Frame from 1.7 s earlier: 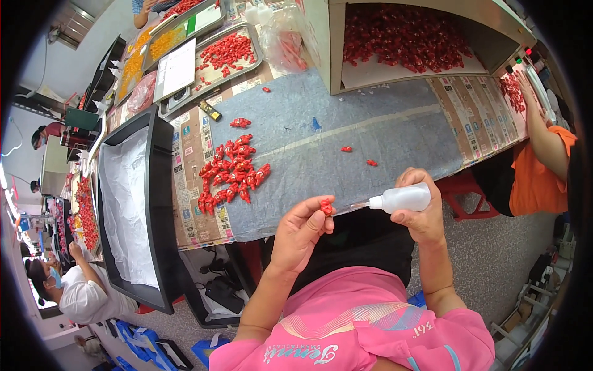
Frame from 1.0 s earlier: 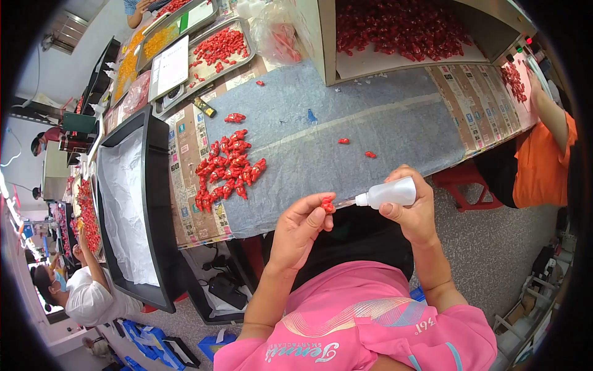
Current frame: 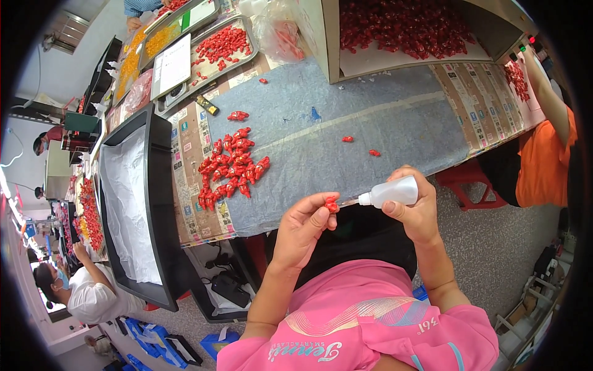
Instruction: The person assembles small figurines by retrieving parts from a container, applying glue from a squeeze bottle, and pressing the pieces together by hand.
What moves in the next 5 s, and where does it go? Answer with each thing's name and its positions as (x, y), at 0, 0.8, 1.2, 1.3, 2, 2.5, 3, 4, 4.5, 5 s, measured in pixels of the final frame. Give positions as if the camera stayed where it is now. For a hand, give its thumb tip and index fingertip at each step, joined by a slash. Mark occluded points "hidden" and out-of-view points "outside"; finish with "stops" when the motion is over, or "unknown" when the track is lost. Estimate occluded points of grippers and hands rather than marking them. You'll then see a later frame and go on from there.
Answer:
white squeeze glue bottle: (392, 193) (391, 199) (395, 200) (394, 201) (393, 203) (394, 202) (393, 202) (391, 203) (356, 170) (321, 163)
red figurine body: (332, 205) (330, 208) (328, 207) (329, 208) (330, 211) (329, 209) (332, 207) (330, 210) (319, 216) (314, 219)
left hand: (326, 210)/(335, 195) (330, 214)/(331, 200) (333, 214)/(330, 200) (335, 216)/(330, 202) (338, 218)/(326, 205) (333, 216)/(332, 201) (333, 216)/(336, 200) (330, 218)/(333, 202) (319, 224)/(320, 209) (316, 227)/(314, 211)
right hand: (383, 206)/(391, 183) (381, 212)/(390, 188) (385, 212)/(393, 187) (385, 212)/(393, 187) (383, 217)/(391, 192) (386, 212)/(393, 189) (384, 212)/(392, 189) (383, 212)/(391, 190) (346, 179)/(356, 156) (352, 169)/(354, 145)

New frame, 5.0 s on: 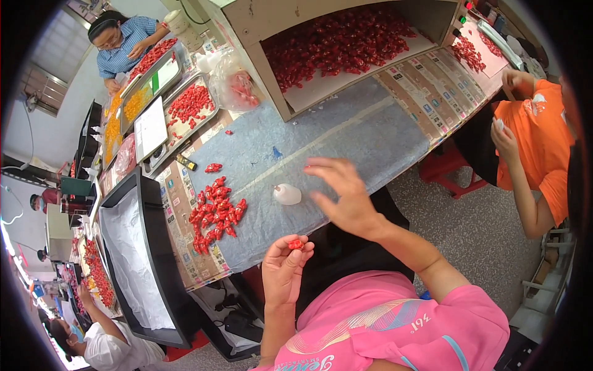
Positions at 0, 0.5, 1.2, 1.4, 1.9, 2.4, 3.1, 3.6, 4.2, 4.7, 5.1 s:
red figurine body: (296, 244) (307, 237) (322, 240) (322, 240) (319, 241) (314, 245) (284, 261) (315, 254) (313, 249) (318, 238) (326, 240)
small red figurine part: (335, 183) (336, 188) (326, 236) (326, 236) (331, 221) (287, 154) hidden hidden hidden hidden hidden
small red figurine part: hidden hidden hidden hidden hidden hidden hidden hidden (313, 114) (327, 234) (330, 237)
left hand: (298, 251)/(295, 237) (311, 246)/(306, 231) (327, 247)/(314, 236) (328, 247)/(315, 237) (326, 249)/(312, 239) (319, 252)/(306, 242) (292, 267)/(277, 259) (321, 263)/(309, 251) (321, 257)/(308, 244) (323, 244)/(312, 234) (329, 246)/(319, 237)
right hand: (318, 193)/(313, 171) (342, 192)/(342, 188) (336, 235)/(333, 230) (336, 234)/(334, 230) (339, 219)/(336, 218) (299, 150)/(292, 145) (211, 128)/(208, 127) (328, 75)/(320, 74) (318, 118)/(316, 111) (336, 240)/(333, 231) (339, 239)/(335, 232)

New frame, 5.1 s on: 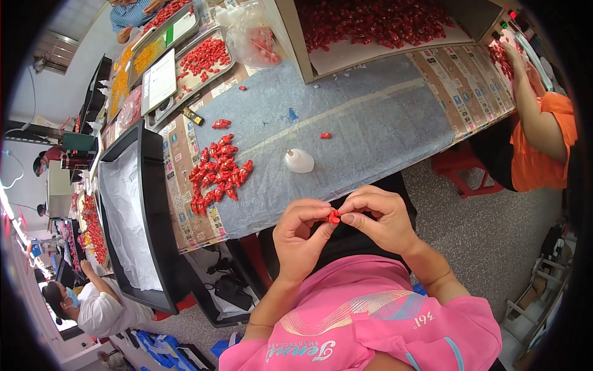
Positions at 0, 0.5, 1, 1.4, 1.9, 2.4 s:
red figurine body: (333, 217) (340, 222) (342, 218) (343, 221) (346, 224) (339, 225)
small red figurine part: (338, 214) (342, 218) (347, 214) (351, 224) (352, 227) (346, 219)
left hand: (335, 224)/(327, 212) (336, 225)/(335, 219) (339, 226)/(335, 214) (340, 231)/(334, 220) (342, 234)/(335, 224) (332, 232)/(328, 216)
right hand: (347, 218)/(344, 210) (351, 219)/(349, 213) (354, 216)/(351, 211) (356, 222)/(354, 214) (356, 226)/(356, 219) (359, 221)/(354, 210)

